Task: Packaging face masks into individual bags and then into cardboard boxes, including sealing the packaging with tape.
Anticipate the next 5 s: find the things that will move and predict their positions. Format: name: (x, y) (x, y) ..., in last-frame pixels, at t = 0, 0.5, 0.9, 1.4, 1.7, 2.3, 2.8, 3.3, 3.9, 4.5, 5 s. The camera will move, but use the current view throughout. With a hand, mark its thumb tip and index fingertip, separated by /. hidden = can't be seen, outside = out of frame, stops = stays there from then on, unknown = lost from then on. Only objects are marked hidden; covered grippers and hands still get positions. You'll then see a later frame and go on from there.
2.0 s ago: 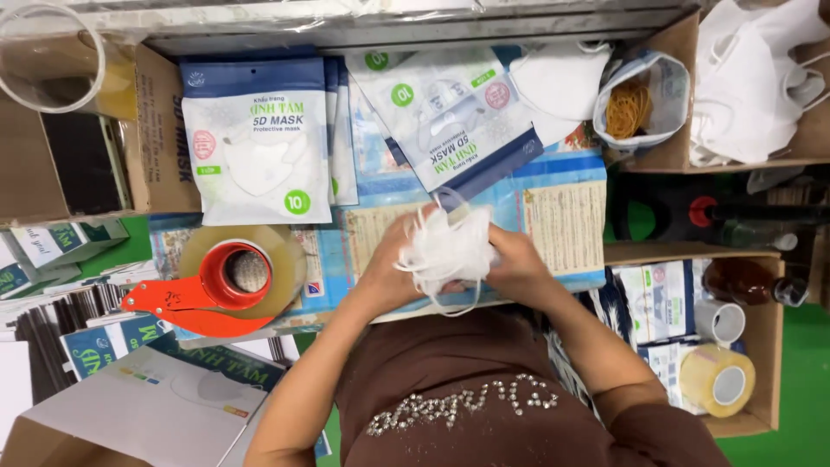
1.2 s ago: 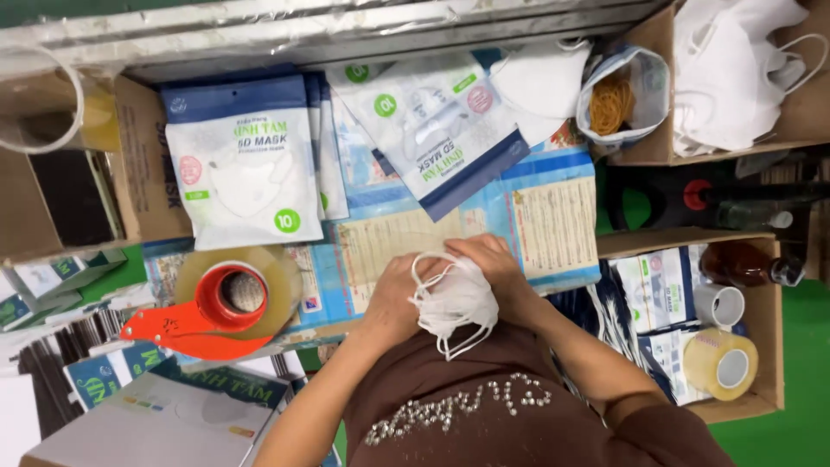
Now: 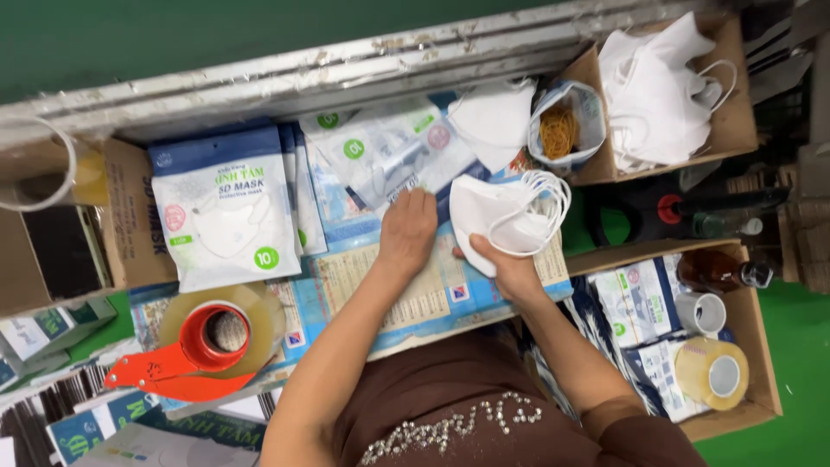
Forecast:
bunch of white face masks: (503, 218) (520, 242) (508, 318) hidden hidden hidden hidden hidden hidden hidden hidden
white and blue mask bag: (412, 162) (424, 202) (407, 263) (435, 332) (437, 327) (437, 328) (452, 336) (470, 311) (424, 310) (221, 202) (209, 195)
left hand: (428, 215)/(430, 205) (447, 247)/(443, 242) (466, 311)/(449, 289) (498, 360)/(489, 336) (443, 327)/(429, 286) (426, 326)/(424, 315) (439, 338)/(432, 328) (448, 323)/(439, 308) (378, 332)/(362, 298) (205, 224)/(124, 210) (189, 213)/(155, 203)
right hand: (473, 237)/(471, 215) (466, 258)/(466, 232) (471, 299)/(469, 267) (469, 329)/(461, 308) (463, 327)/(446, 322) (439, 326)/(439, 308) (448, 331)/(444, 320) (472, 298)/(472, 281) (499, 267)/(496, 256) (320, 165)/(318, 168) (223, 215)/(248, 152)

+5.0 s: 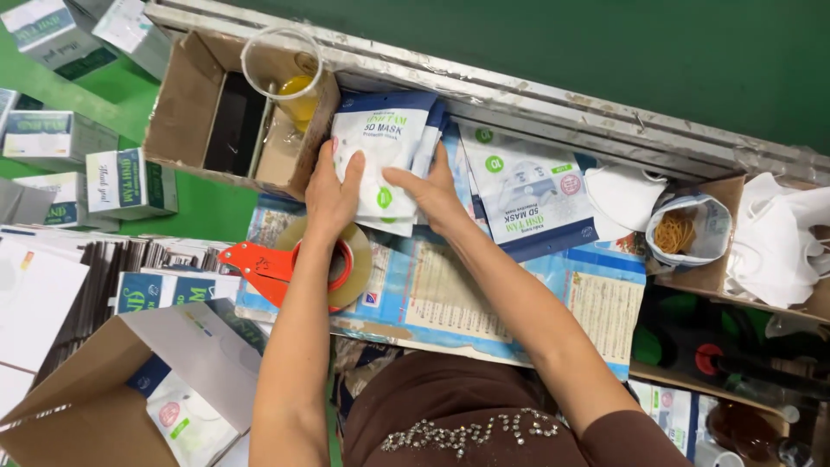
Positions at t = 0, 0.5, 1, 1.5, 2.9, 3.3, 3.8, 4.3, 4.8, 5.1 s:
stack of filled mask bags: (392, 163) (497, 316) (410, 276) (270, 329) (214, 399) (214, 399) hidden hidden hidden hidden
printed cardboard mask box: (136, 396) (136, 396) (136, 396) (136, 396) (202, 432) (167, 438) (159, 423) (192, 436) (215, 378) (220, 386)
red tape dispenser with tape roll: (293, 266) (293, 266) (293, 266) (293, 266) (293, 266) (293, 266) (293, 266) (293, 266) (384, 229) (390, 219)
left hand: (362, 161)/(333, 142) (457, 356)/(422, 245) (391, 310)/(379, 269) (226, 386)/(221, 354) (133, 408)/(123, 419) (167, 405)/(141, 402) (245, 390)/(185, 377) (165, 378)/(131, 381) (215, 294)/(184, 299) (220, 296)/(198, 308)
right hand: (390, 175)/(421, 139) (530, 340)/(529, 256) (471, 325)/(477, 260) (456, 274)/(450, 258) (490, 266)/(481, 251) (296, 426)/(238, 403) (262, 271)/(249, 260) (316, 375)/(268, 357) (390, 276)/(385, 233) (392, 263)/(393, 215)

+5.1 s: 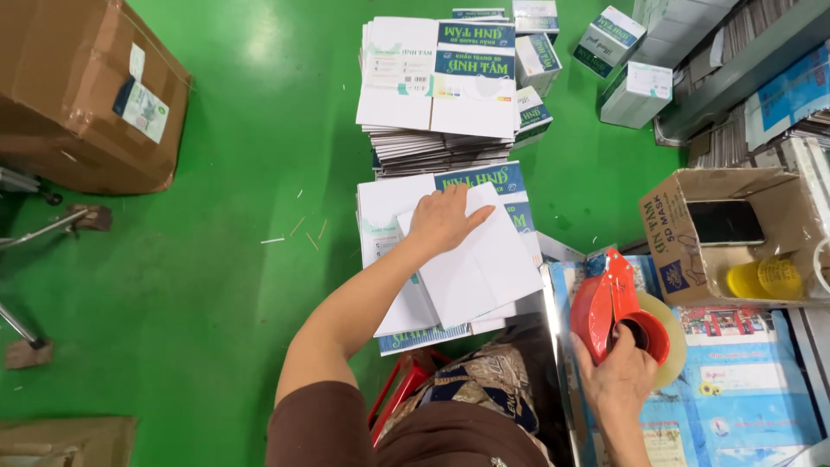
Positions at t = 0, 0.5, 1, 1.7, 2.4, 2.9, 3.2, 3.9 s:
printed cardboard mask box: (469, 256) (454, 253) (436, 260) (436, 260) (436, 260) (420, 242) (433, 226) (403, 228)
red tape dispenser with tape roll: (625, 324) (563, 297) (471, 263) (467, 269) (448, 235) (434, 226) (515, 336) (528, 340)
left hand: (489, 210)/(460, 194) (465, 213)/(437, 195) (425, 204)/(426, 193) (426, 204)/(429, 212) (401, 193)/(399, 199) (380, 233)/(385, 218) (384, 226)/(382, 215) (364, 211)/(354, 225)
right hand: (574, 339)/(621, 324) (612, 324)/(598, 302) (496, 301)/(493, 283) (492, 307)/(492, 285) (442, 220)/(458, 208) (427, 209)/(438, 207) (525, 343)/(530, 317) (544, 349)/(556, 321)

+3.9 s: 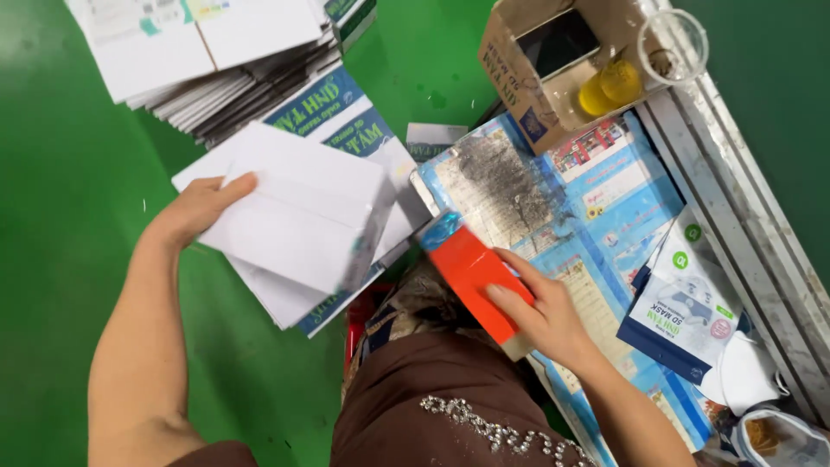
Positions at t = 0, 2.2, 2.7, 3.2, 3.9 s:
red tape dispenser with tape roll: (477, 283) hidden hidden (619, 346) (578, 281)
stack of flattened printed boxes: (201, 39) (258, 13) (239, 1) (244, 10) (277, 49)
left hand: (253, 181)/(252, 196) (197, 101)/(217, 113) (163, 82)/(214, 94) (212, 83)/(234, 95) (198, 124)/(232, 129)

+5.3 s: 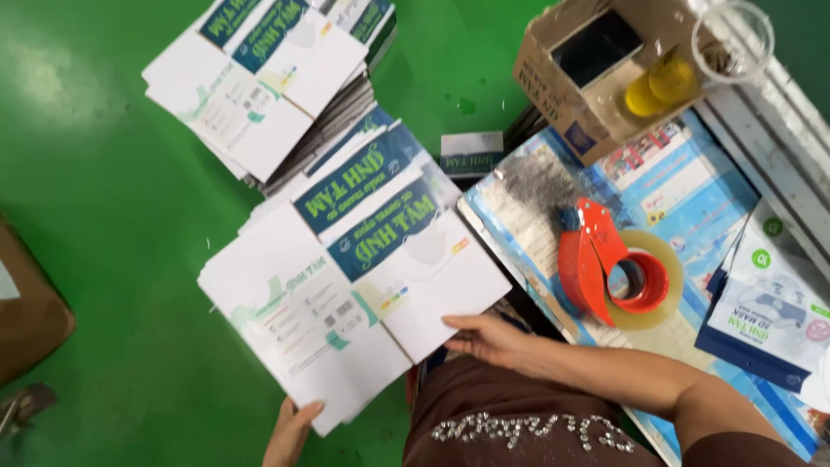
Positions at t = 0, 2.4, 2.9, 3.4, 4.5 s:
stack of flattened printed boxes: (357, 279) hidden hidden hidden (429, 332)

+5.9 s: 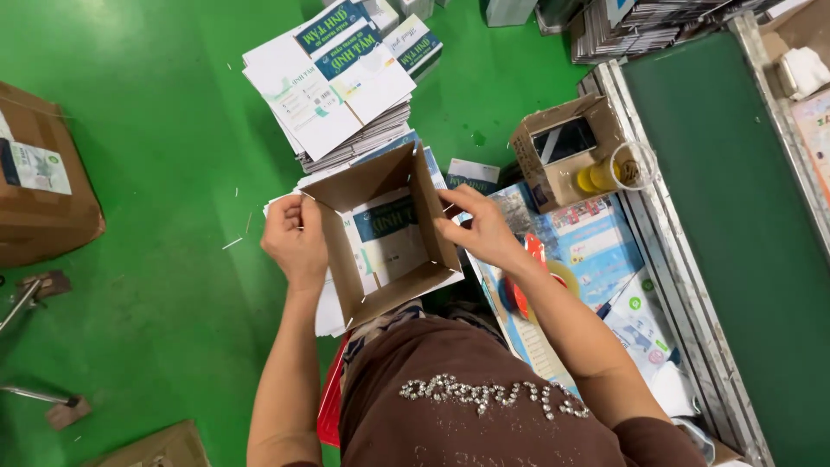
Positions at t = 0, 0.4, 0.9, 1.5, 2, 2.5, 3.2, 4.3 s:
red tape dispenser with tape roll: (538, 279) (538, 279) (538, 279) hidden hidden (553, 293) (556, 277) (435, 298)
printed cardboard mask box: (383, 233) (392, 266) (446, 261) (452, 265) (459, 256) (399, 262) (376, 240) (385, 257)
left hand: (303, 200)/(298, 199) (316, 251)/(348, 220) (448, 289)/(434, 263) (429, 194)/(418, 174) (452, 194)/(426, 216) (368, 222)/(344, 222) (344, 204)/(321, 210) (324, 238)/(340, 238)
right hand: (442, 226)/(438, 195) (451, 239)/(440, 201) (495, 266)/(485, 226) (459, 277)/(456, 250) (435, 303)/(436, 252) (530, 306)/(550, 277) (526, 304)/(554, 285) (488, 335)/(462, 292)

